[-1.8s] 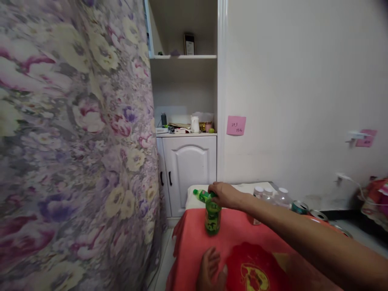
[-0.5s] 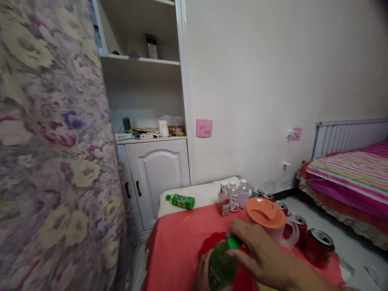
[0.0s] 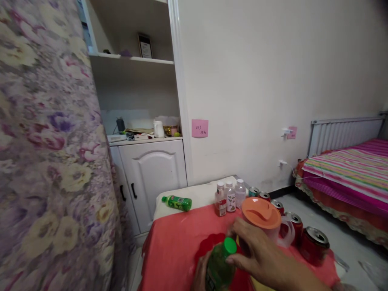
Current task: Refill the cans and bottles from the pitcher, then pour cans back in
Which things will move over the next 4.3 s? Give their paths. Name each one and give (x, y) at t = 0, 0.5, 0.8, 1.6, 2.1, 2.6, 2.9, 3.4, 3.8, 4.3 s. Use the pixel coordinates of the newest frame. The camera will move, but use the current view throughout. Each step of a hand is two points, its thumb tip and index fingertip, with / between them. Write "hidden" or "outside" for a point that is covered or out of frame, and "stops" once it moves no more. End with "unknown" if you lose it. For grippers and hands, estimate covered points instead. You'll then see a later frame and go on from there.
green plastic bottle: (218, 270) (219, 269) (219, 269) (219, 276) (213, 271) (208, 259) (210, 256) (208, 256) (207, 256) (203, 264)
green bottle cap: (230, 245) (231, 245) (230, 246) (230, 256) (236, 257) (287, 284) (295, 261) (293, 261) (294, 265) (294, 265)
right hand: (230, 261)/(228, 245) (229, 257)/(226, 243) (230, 261)/(224, 239) (234, 270)/(221, 249) (238, 270)/(231, 251) (288, 287)/(289, 283) (294, 263)/(301, 267) (297, 266)/(295, 262) (300, 262)/(296, 257) (294, 286)/(290, 289)

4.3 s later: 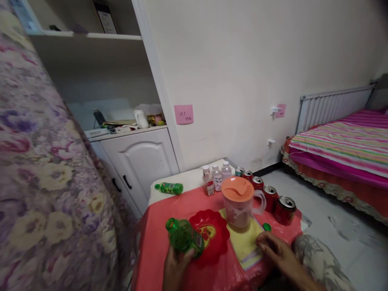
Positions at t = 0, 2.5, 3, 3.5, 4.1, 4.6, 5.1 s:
green plastic bottle: (185, 238) hidden hidden (200, 234) stops
clear pitcher with orange lid: (238, 204) (236, 205) (232, 205) (226, 205) (220, 211) (216, 210) (213, 207)
right hand: (259, 244)/(257, 246) (255, 194)/(252, 200) unknown

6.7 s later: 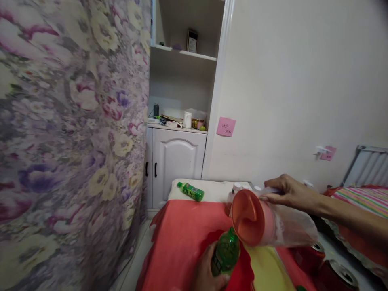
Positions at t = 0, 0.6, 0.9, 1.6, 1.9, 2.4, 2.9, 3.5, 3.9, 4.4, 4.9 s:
right hand: (261, 199)/(277, 203) (261, 200)/(277, 201) (262, 200)/(279, 201) (264, 198)/(280, 199) (265, 198)/(282, 198) stops

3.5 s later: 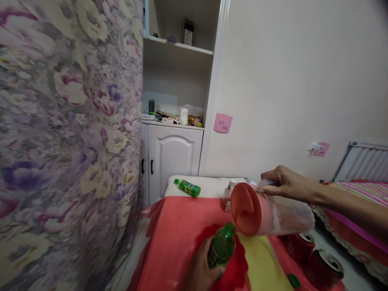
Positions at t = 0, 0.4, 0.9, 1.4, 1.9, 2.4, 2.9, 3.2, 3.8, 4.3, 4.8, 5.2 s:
green plastic bottle: (222, 247) (222, 247) (222, 247) (222, 248) (221, 248) (222, 248) (222, 248) (221, 248) (215, 242) stops
clear pitcher with orange lid: (270, 213) (272, 212) (272, 212) (271, 211) (271, 212) (271, 214) (269, 218) (266, 221) (268, 226) (272, 227) stops
left hand: (220, 274)/(221, 236) (220, 274)/(221, 236) (220, 274)/(221, 237) (219, 274)/(221, 237) (220, 274)/(221, 236) (220, 274)/(221, 237) (220, 274)/(220, 237) (220, 273)/(221, 237) (219, 256)/(212, 233) (220, 254)/(210, 232) (222, 252)/(211, 234) (220, 256)/(210, 233)
right hand: (258, 193)/(274, 193) (259, 192)/(276, 191) (259, 192)/(275, 192) (259, 192)/(275, 192) (257, 193)/(274, 193) (257, 193)/(273, 194) (258, 195)/(273, 199) (263, 196)/(276, 203) (289, 216)/(294, 229) (293, 229)/(290, 235) (299, 279)/(294, 263) (296, 280)/(291, 271)

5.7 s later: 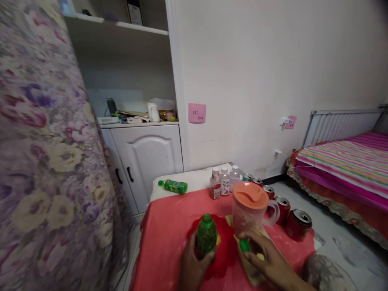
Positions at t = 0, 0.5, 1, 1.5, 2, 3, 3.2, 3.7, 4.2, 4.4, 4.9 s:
green bottle cap: (244, 245) (220, 223) (219, 216) (213, 218) (211, 220) (211, 217) stops
right hand: (245, 251)/(240, 241) (222, 230)/(217, 221) (220, 225)/(214, 213) (217, 225)/(204, 225) (215, 221)/(206, 231) (215, 218)/(206, 222) (216, 219)/(208, 226) (213, 226)/(210, 222) (213, 226)/(210, 219) (211, 232)/(207, 213) (211, 226)/(211, 219)

